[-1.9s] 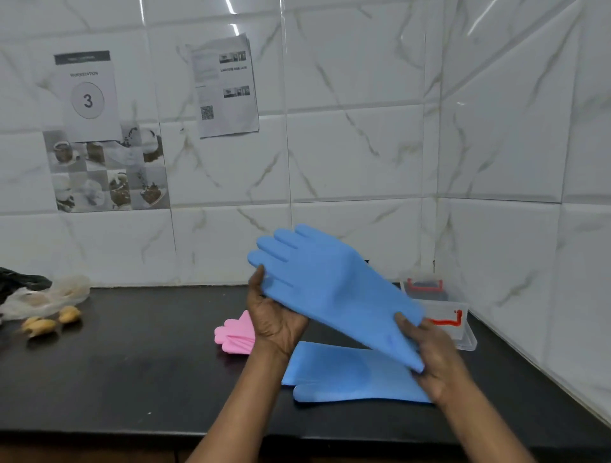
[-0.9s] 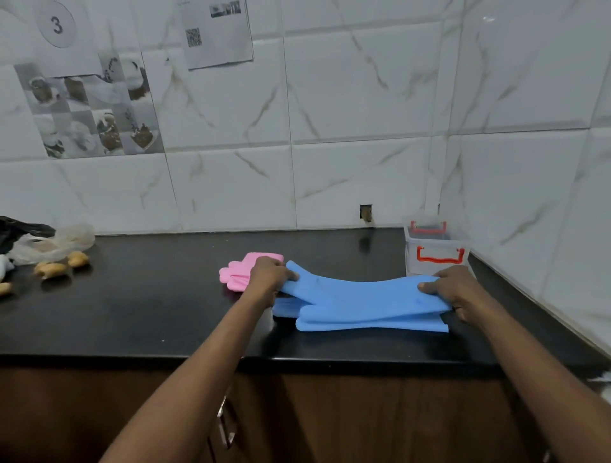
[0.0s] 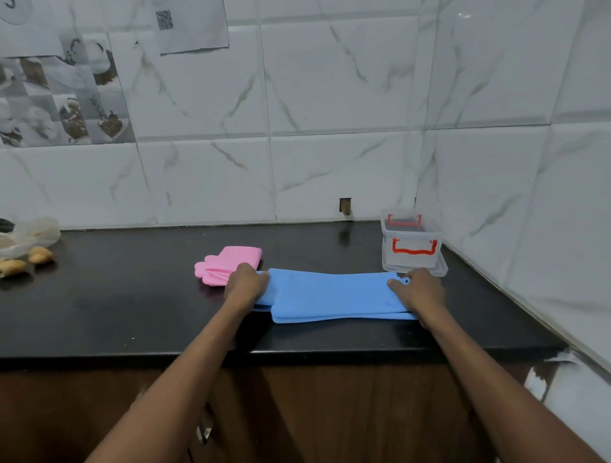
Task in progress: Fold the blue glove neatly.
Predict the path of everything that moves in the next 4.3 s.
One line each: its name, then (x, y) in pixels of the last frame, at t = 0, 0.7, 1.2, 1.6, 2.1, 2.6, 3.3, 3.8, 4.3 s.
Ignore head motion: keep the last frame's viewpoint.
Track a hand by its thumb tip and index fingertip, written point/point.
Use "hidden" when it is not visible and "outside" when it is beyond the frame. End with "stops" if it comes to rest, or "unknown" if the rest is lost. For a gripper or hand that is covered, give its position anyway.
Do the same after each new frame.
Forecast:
blue rubber glove: (332, 293) (334, 295) (346, 292) (334, 298) (317, 289) (297, 286) (321, 294) (321, 299) (327, 296)
blue rubber glove: (334, 316) (339, 311) (360, 305) (335, 308) (306, 307) (312, 302) (307, 303) (317, 305) (319, 303)
left hand: (264, 274)/(256, 281) (267, 268)/(260, 266) (314, 288)/(315, 268) (316, 288)/(309, 271) (370, 315)/(368, 296) (342, 262)/(356, 285) (319, 272)/(316, 268) (327, 269)/(335, 270) (321, 273)/(328, 270)
right hand: (392, 276)/(403, 287) (402, 287)/(405, 288) (289, 269)/(303, 268) (368, 288)/(387, 276) (386, 295)/(411, 291) (360, 279)/(367, 263) (341, 306)/(332, 284) (350, 307)/(347, 286) (351, 296)/(378, 293)

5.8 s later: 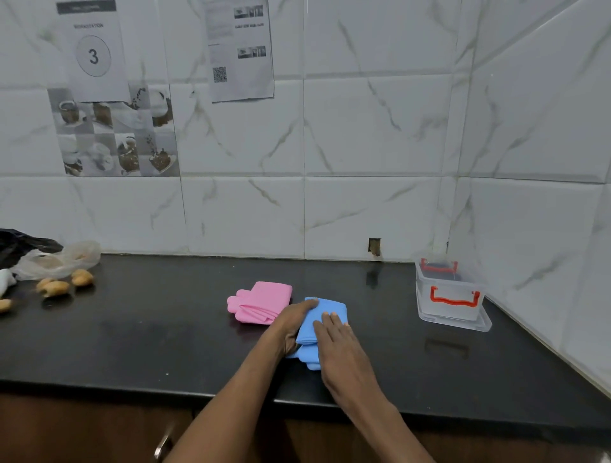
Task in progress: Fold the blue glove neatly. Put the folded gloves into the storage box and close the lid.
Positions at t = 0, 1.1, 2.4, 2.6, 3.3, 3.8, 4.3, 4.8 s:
blue rubber glove: (320, 323) (316, 328) (320, 313) (316, 315) (270, 285) (269, 293) (267, 286) (267, 286)
blue rubber glove: (310, 351) (304, 352) (323, 349) (316, 344) (266, 300) (269, 303) (264, 300) (264, 300)
left hand: (321, 302)/(325, 315) (297, 310)/(313, 292) (321, 323)/(320, 312) (317, 317)/(315, 304) (273, 289)/(260, 290) (280, 285)/(277, 275) (317, 305)/(321, 298) (317, 318)/(325, 310)
right hand: (319, 349)/(317, 312) (311, 357)/(307, 327) (316, 318)/(323, 299) (320, 308)/(325, 301) (337, 324)/(347, 311) (340, 325)/(346, 315) (375, 303)/(378, 301) (432, 279)/(440, 281)

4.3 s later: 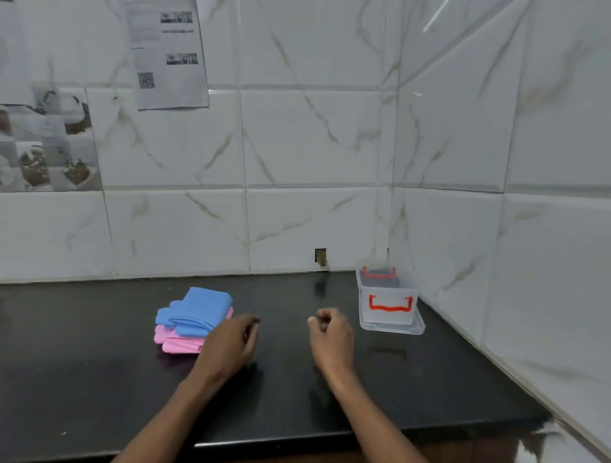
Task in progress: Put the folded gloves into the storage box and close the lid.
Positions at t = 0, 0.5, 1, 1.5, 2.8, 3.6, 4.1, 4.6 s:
blue rubber glove: (198, 311) (198, 311) (198, 311) (198, 311) (202, 306) (204, 281) (310, 280) (307, 271)
blue rubber glove: (195, 327) (195, 327) (195, 327) (195, 327) (203, 316) (202, 290) (309, 289) (306, 282)
clear storage box with red latches: (387, 296) (381, 293) (373, 287) (321, 309) (304, 333) stops
left hand: (254, 325)/(259, 317) (256, 339)/(265, 329) (262, 332)/(266, 334) (246, 272)/(271, 280) (227, 319)/(203, 322) (180, 286)/(180, 286) (277, 286)/(290, 270) (270, 253)/(285, 290)
right hand: (313, 318)/(317, 315) (369, 288)/(377, 288) (374, 275)/(380, 287) (357, 294)/(362, 301) (380, 299)/(378, 300) (388, 307)/(386, 295) (324, 244)/(310, 262) (318, 277)/(320, 270)

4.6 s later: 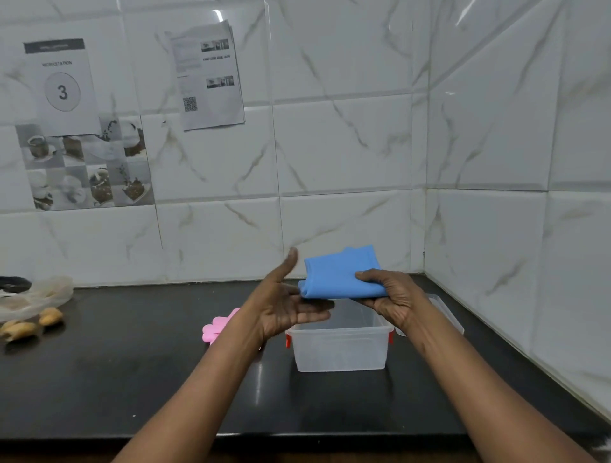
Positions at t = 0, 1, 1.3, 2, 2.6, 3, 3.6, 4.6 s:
blue rubber glove: (341, 274) (343, 345) (342, 339) (340, 345) stops
blue rubber glove: (341, 284) (343, 353) (343, 348) (341, 353) (342, 354) (342, 351) (342, 351) hidden
folded pink rubber gloves: (220, 328) (220, 328) (220, 328) (220, 328) (220, 328) (238, 329) (237, 325) (235, 307)
left hand: (306, 257)/(320, 293) (325, 321)/(320, 318) (332, 324)/(330, 317) (326, 339)/(327, 329) (325, 331)/(330, 326) (251, 306)/(245, 317) (218, 333)/(217, 328) (215, 300)/(192, 275)
right hand: (353, 280)/(354, 273) (356, 322)/(354, 323) (353, 316)/(352, 305) (354, 345)/(360, 330) (354, 346)/(358, 329) (337, 292)/(340, 298) (254, 363)/(262, 353) (253, 298)/(241, 278)

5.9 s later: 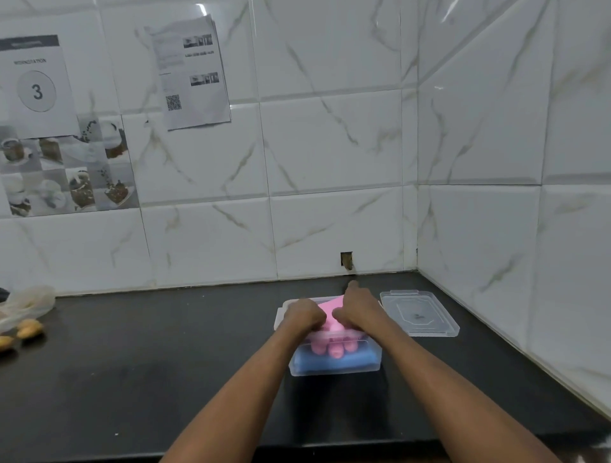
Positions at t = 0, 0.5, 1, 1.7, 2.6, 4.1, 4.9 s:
clear plastic lid: (418, 313) (418, 313) (418, 313) (415, 313) (400, 298) (327, 313) (330, 316)
left hand: (315, 320)/(315, 326) (310, 299)/(315, 293) (314, 333)/(332, 320) (277, 291)/(283, 301) (262, 314)/(267, 302) (280, 318)/(281, 327) (297, 298)/(298, 292)
right hand: (343, 312)/(352, 295) (343, 315)/(343, 298) (350, 328)/(342, 319) (439, 300)/(439, 300) (434, 308)/(430, 301) (371, 308)/(369, 310) (354, 296)/(355, 297)

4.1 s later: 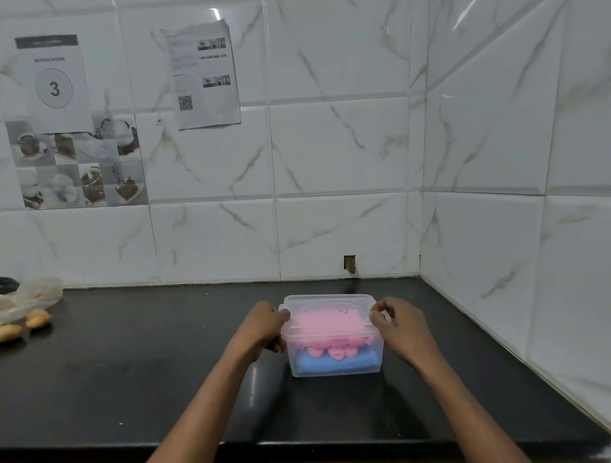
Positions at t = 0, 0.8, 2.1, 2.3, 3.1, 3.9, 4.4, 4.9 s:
left hand: (283, 317)/(284, 326) (300, 299)/(301, 293) (384, 337)/(365, 294) (384, 336)/(365, 292) (374, 340)/(357, 303) (295, 313)/(285, 328) (291, 320)/(301, 317) (289, 320)/(302, 319)
right hand: (373, 311)/(371, 313) (357, 299)/(357, 300) (372, 301)/(377, 313) (367, 299)/(373, 313) (363, 308)/(348, 281) (303, 312)/(311, 292) (294, 308)/(307, 290) (295, 308)/(308, 290)

